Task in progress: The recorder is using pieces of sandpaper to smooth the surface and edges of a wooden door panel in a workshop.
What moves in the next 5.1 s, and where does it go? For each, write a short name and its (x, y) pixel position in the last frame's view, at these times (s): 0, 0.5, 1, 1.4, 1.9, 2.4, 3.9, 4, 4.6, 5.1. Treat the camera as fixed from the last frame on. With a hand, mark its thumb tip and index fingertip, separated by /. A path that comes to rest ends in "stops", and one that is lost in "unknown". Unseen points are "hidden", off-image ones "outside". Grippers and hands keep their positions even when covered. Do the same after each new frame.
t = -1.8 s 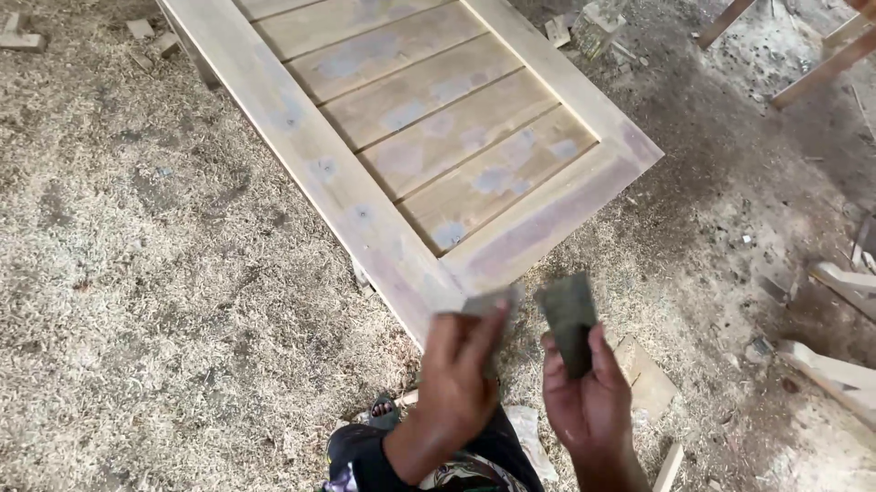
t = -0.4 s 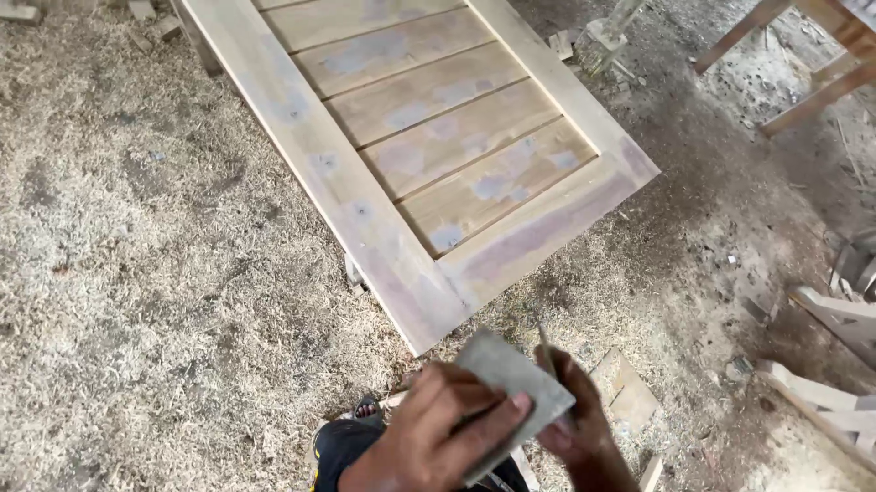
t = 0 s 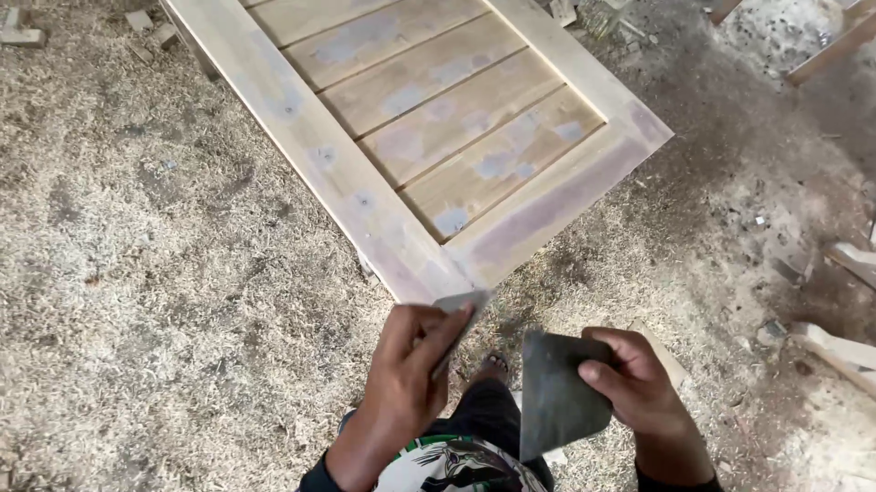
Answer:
wide light-grey metal scraper: (460, 320) (467, 323) (420, 318) (439, 354) (449, 347) (443, 342) (463, 365) (472, 371) (472, 377) (462, 393)
small dark tapered metal scraper: (561, 392) (549, 379) (526, 355) (501, 380) (468, 415) (492, 374) (562, 283) (576, 306) (557, 317) (526, 332)
left hand: (455, 349)/(474, 318) (446, 371)/(473, 322) (430, 316)/(451, 320) (464, 349)/(472, 359) (460, 347)/(471, 367) (419, 307)/(428, 323) (445, 324)/(435, 336) (449, 328)/(438, 342) (456, 332)/(450, 345) (468, 335)/(469, 341)
right hand: (590, 368)/(577, 361) (568, 393)/(575, 384) (547, 406)/(538, 379) (539, 300)/(529, 287) (490, 404)/(471, 396) (503, 417)/(480, 397) (571, 284)/(574, 261) (590, 272)/(598, 256) (527, 312)/(577, 288) (497, 353)/(552, 326)

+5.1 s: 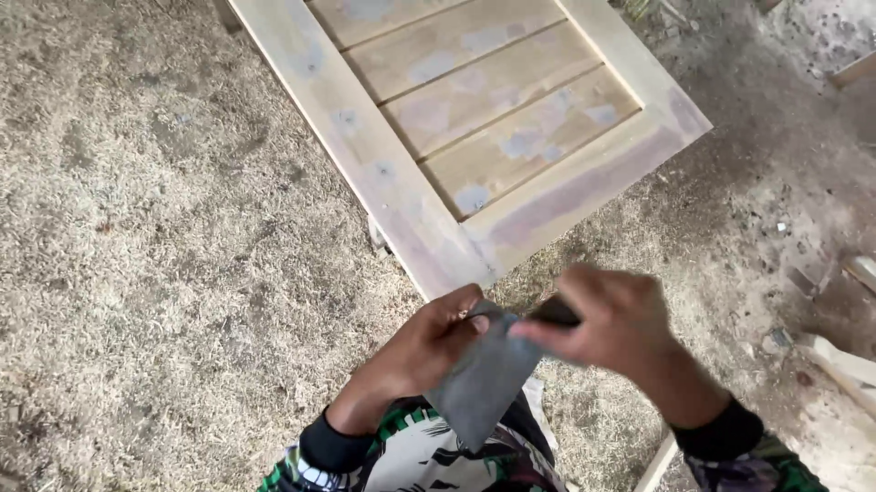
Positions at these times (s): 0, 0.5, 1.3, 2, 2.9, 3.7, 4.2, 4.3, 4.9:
wide light-grey metal scraper: (480, 377) (488, 344) (504, 300) (506, 302) (504, 380) (444, 257) (441, 265) (436, 263) (452, 267)
small dark tapered metal scraper: (550, 320) (549, 322) (549, 325) (523, 346) (508, 335) (502, 351) (487, 360) (508, 355) (538, 329)
left hand: (490, 319)/(491, 324) (481, 278)/(482, 274) (483, 267)/(479, 286) (491, 272)/(489, 288) (515, 304)/(522, 309) (397, 256)/(396, 248) (383, 286)/(360, 265) (380, 284)/(359, 263) (406, 265)/(406, 258)
right hand: (518, 339)/(578, 315) (509, 328)/(572, 314) (503, 318)/(563, 305) (487, 356)/(532, 331) (485, 370)/(530, 319) (479, 347)/(526, 343) (485, 327)/(480, 351) (493, 324)/(481, 343) (537, 307)/(568, 307)

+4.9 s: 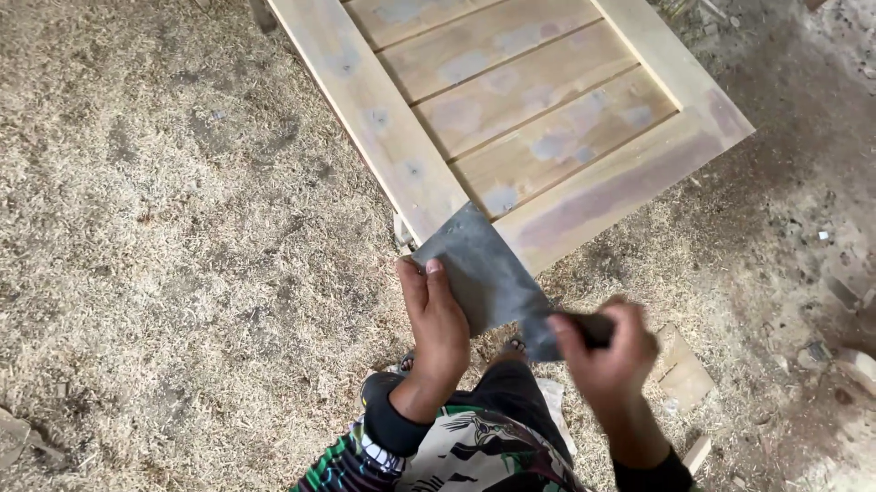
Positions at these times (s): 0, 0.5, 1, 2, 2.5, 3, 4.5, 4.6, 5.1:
wide light-grey metal scraper: (476, 269) (490, 318) (488, 327) (468, 319) (466, 308) (511, 373) (463, 430) (458, 426) (446, 406)
small dark tapered metal scraper: (561, 336) (620, 350) (597, 372) (578, 330) (578, 341) (639, 316) (534, 395) (528, 396) (516, 403)
left hand: (431, 265)/(431, 258) (473, 293)/(480, 281) (470, 300)/(475, 280) (448, 331)/(458, 322) (454, 292)/(459, 284) (505, 342)/(513, 327) (439, 446)/(435, 414) (435, 434)/(424, 410) (387, 474)/(425, 376)
right hand: (562, 314)/(594, 316) (631, 375)/(636, 368) (608, 352)/(614, 328) (575, 333)/(591, 332) (602, 349)/(607, 334) (662, 317)/(671, 320) (534, 368)/(530, 366) (526, 373)/(527, 371) (514, 377)/(537, 379)

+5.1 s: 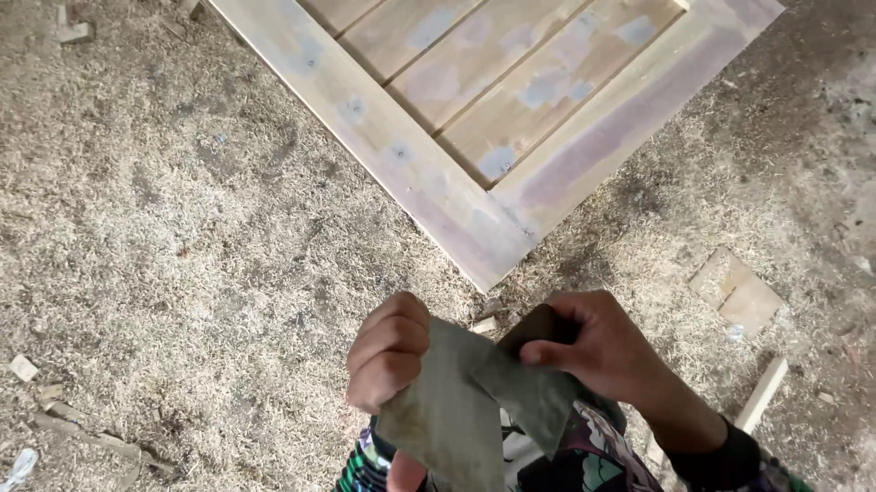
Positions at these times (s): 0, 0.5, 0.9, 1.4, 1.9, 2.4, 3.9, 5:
wide light-grey metal scraper: (443, 407) (442, 375) (487, 285) (501, 293) (562, 339) (511, 336) (613, 242) (527, 147)
small dark tapered metal scraper: (531, 380) (551, 360) (665, 294) (593, 318) (610, 260) (582, 310) (688, 257) (492, 141)
left hand: (387, 490)/(420, 378) (423, 351)/(408, 337) (451, 265)/(476, 255) (489, 287)/(479, 252) (552, 317)/(548, 279) (506, 324)/(510, 297) (606, 241)/(593, 227) (551, 162)/(533, 141)
right hand: (524, 355)/(551, 351) (554, 329)/(553, 323) (685, 318)/(683, 308) (607, 337)/(585, 309) (619, 222)/(616, 220) (552, 309)/(584, 288) (709, 256)/(704, 254) (519, 126)/(496, 131)

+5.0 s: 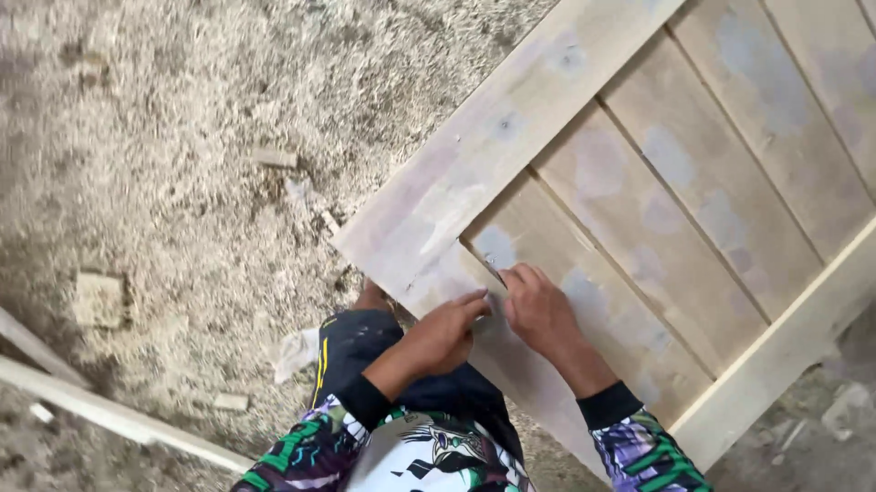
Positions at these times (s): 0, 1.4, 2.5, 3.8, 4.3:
wide light-grey metal scraper: (482, 314) (483, 333) (392, 313) stops
small dark tapered metal scraper: (494, 272) (500, 268) (504, 271) (510, 278) (517, 280)
left hand: (462, 343)/(489, 321) (466, 348)/(487, 315) (384, 327)/(387, 304) (375, 338)/(386, 309) (378, 331)/(387, 303)
right hand: (510, 304)/(506, 277) (516, 302)/(509, 273) (520, 299)/(513, 273) (524, 290)/(514, 271) (528, 289)/(515, 271)

